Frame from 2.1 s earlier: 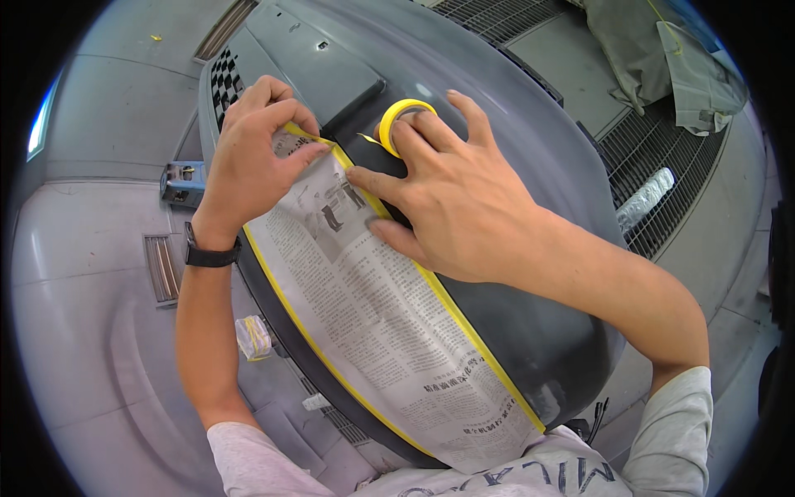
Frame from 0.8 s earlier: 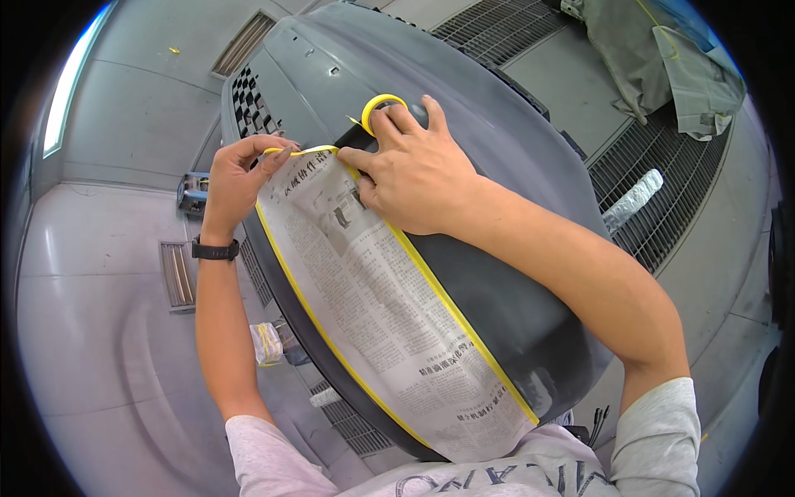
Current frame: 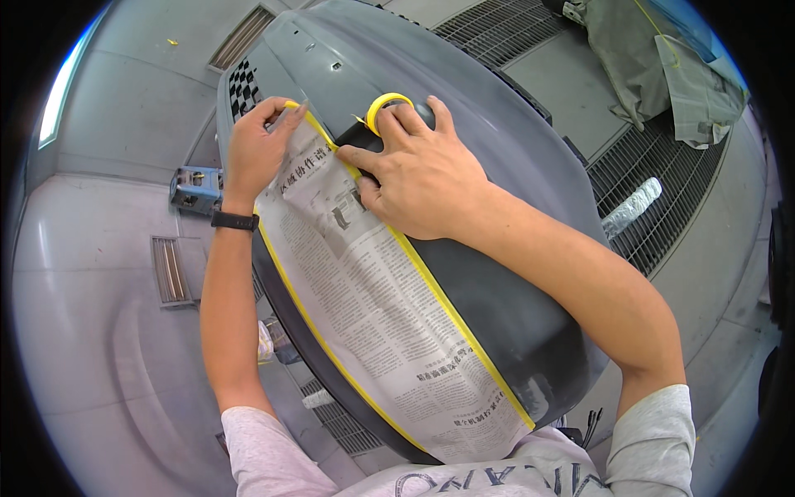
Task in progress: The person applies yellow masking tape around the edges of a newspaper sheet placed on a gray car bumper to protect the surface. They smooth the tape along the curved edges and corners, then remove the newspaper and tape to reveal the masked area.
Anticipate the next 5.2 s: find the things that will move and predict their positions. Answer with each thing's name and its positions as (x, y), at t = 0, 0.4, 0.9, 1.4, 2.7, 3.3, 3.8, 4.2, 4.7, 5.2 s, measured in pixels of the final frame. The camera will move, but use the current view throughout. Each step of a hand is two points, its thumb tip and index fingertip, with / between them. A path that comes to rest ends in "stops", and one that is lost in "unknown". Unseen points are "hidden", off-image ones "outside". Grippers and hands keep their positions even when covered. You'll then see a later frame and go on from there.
yellow masking tape roll: (390, 114) (390, 116) (389, 115) (388, 114) (591, 345) (595, 361) (574, 391) (560, 399) stops
left hand: (305, 110)/(297, 116) (308, 102)/(298, 99) (311, 99)/(304, 120) (309, 107)/(294, 109) (345, 228)/(359, 188) (439, 384)/(467, 352) (466, 415)/(497, 392) (469, 408)/(508, 395) (473, 401)/(510, 390) (469, 401)/(511, 397)

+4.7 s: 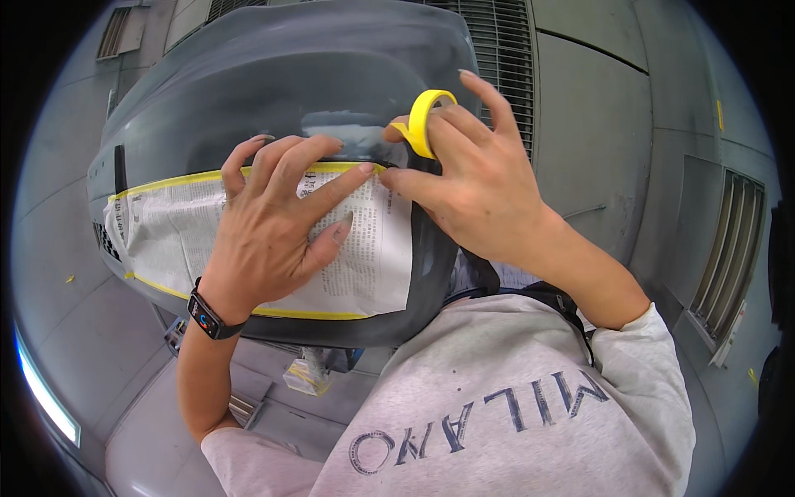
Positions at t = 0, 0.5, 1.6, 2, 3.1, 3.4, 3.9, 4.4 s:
yellow masking tape roll: (432, 123) (445, 129) (451, 130) (451, 125) (443, 126) (397, 150) (376, 130) (368, 145)
left hand: (334, 224)/(356, 175) (331, 228)/(369, 179) (390, 255)/(392, 202) (387, 243)/(400, 196) (414, 282)/(365, 231) (425, 309)/(378, 292) (414, 289)/(391, 284) (386, 267)/(375, 264)
right hand: (418, 181)/(402, 176) (418, 189)/(406, 180) (415, 186)/(414, 183) (416, 183)/(417, 180) (461, 165)/(419, 182) (431, 204)/(403, 208) (424, 173)/(393, 179) (398, 175)/(390, 181)

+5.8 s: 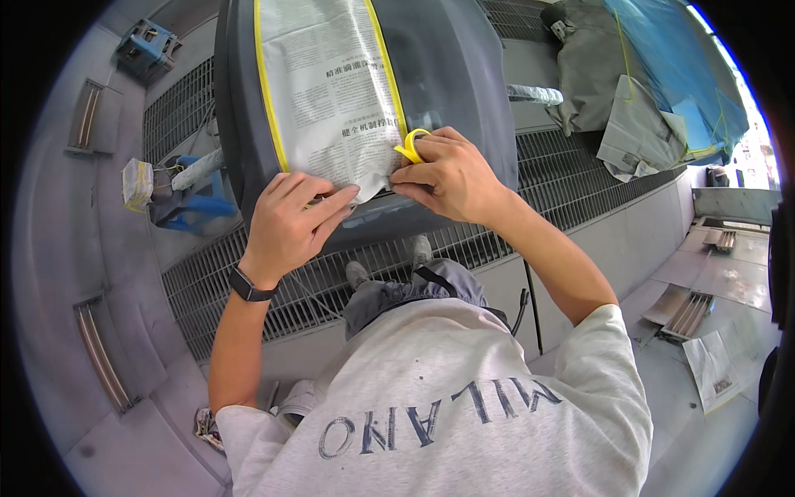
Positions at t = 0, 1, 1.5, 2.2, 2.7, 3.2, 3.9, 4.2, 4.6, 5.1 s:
yellow masking tape roll: (419, 145) (417, 155) (413, 168) (425, 157) (392, 249) (443, 180) (443, 172) (441, 172) stops
left hand: (343, 212)/(351, 195) (318, 214)/(330, 200) (317, 219)/(331, 203) (342, 229)/(344, 195) (384, 275)/(371, 256) (327, 223)/(318, 228) (326, 225)/(317, 229) (326, 216)/(315, 220) (326, 211)/(316, 216) (348, 231)/(352, 203)
right hand: (399, 191)/(401, 181) (395, 196)/(383, 180) (401, 204)/(382, 191) (397, 208)/(384, 186) (406, 291)/(394, 281) (434, 207)/(401, 201) (436, 203)/(396, 194) (431, 202)/(396, 188) stops

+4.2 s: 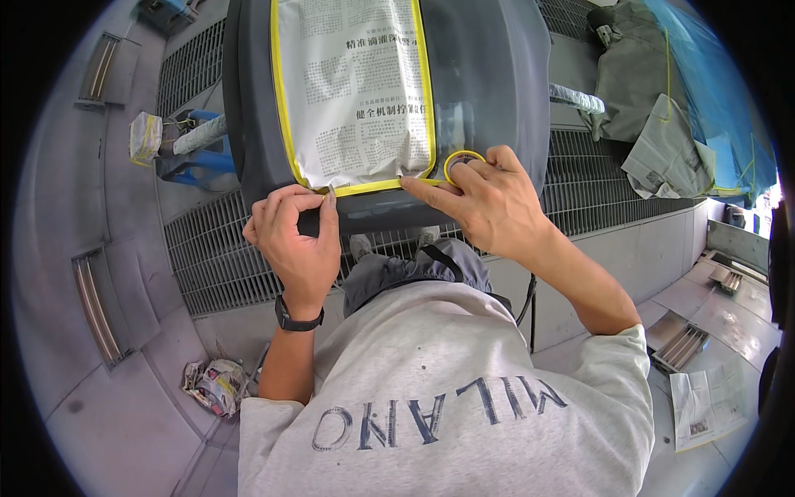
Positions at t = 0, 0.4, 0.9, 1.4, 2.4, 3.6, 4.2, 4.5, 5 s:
yellow masking tape roll: (465, 169) (463, 168) (460, 166) (453, 163) (449, 177) (402, 221) (442, 155) (441, 157) (445, 151)
left hand: (332, 198)/(321, 201) (333, 193)/(321, 198) (355, 218)/(362, 189) (419, 221)/(414, 180) (339, 230)/(331, 198) (358, 234)/(352, 233) (333, 188)/(322, 185) (327, 186)/(312, 159) (382, 212)/(372, 175)
right hand: (448, 199)/(413, 179) (451, 194)/(413, 178) (446, 194)/(419, 177) (429, 181)/(439, 183) (429, 204)/(419, 189) (408, 251)/(361, 236) (423, 186)/(392, 173) (423, 187)/(392, 173) (432, 173)/(422, 166)

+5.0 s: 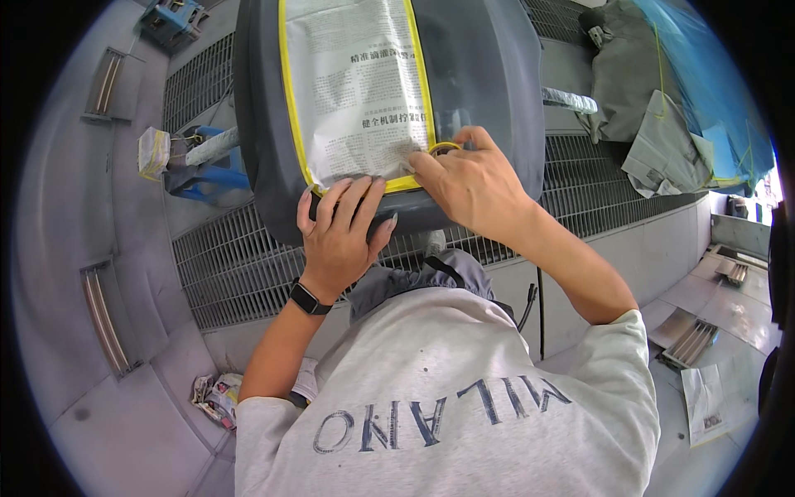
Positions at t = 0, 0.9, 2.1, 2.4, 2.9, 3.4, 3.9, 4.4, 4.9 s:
yellow masking tape roll: (446, 157) (470, 143) (478, 170) (448, 171) (427, 168) (440, 218) (467, 189) (466, 190) (466, 199)
left hand: (389, 218)/(377, 183) (429, 220)/(420, 181) (345, 231)/(339, 197) (369, 228)/(361, 194) (395, 221)/(376, 187) (415, 223)/(409, 219) (397, 181)/(395, 176) (383, 212)/(416, 183) (382, 214)/(416, 183)
right hand: (435, 177)/(425, 172) (462, 161)/(457, 148) (454, 194)/(455, 177) (433, 202)/(426, 185) (422, 202)/(414, 183) (434, 241)/(417, 196) (455, 213)/(440, 191) (447, 213)/(438, 195) (445, 211)/(439, 198)

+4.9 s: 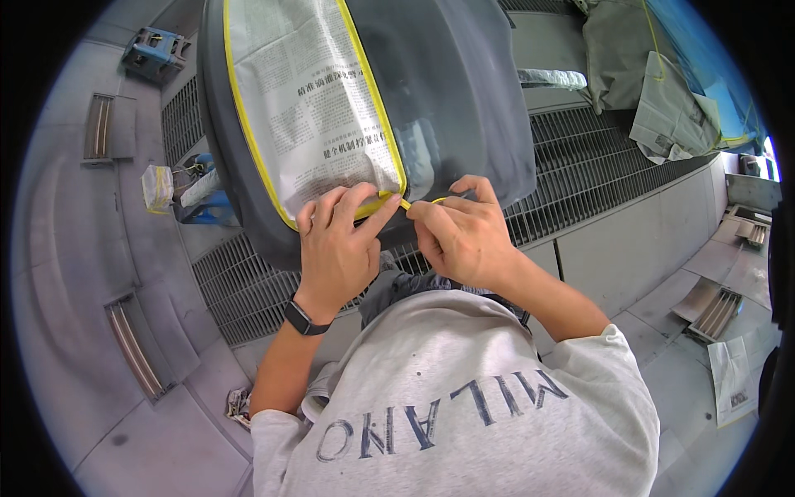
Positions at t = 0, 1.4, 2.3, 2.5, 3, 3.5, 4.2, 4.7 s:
yellow masking tape roll: (445, 209) (458, 177) (448, 177) (459, 188) (447, 185) (388, 299) (344, 256) (344, 254)
left hand: (365, 233)/(393, 198) (357, 229)/(321, 189) (326, 258)/(318, 227) (333, 260)/(314, 229) (354, 262)/(331, 228) (362, 293)/(362, 282) (279, 175)/(270, 171) (283, 206)/(285, 176)
right hand: (425, 223)/(414, 213) (418, 241)/(403, 202) (415, 233)/(397, 201) (423, 239)/(406, 211) (423, 236)/(408, 208) (404, 328)/(376, 323) (330, 266)/(308, 225) (322, 265)/(312, 226)

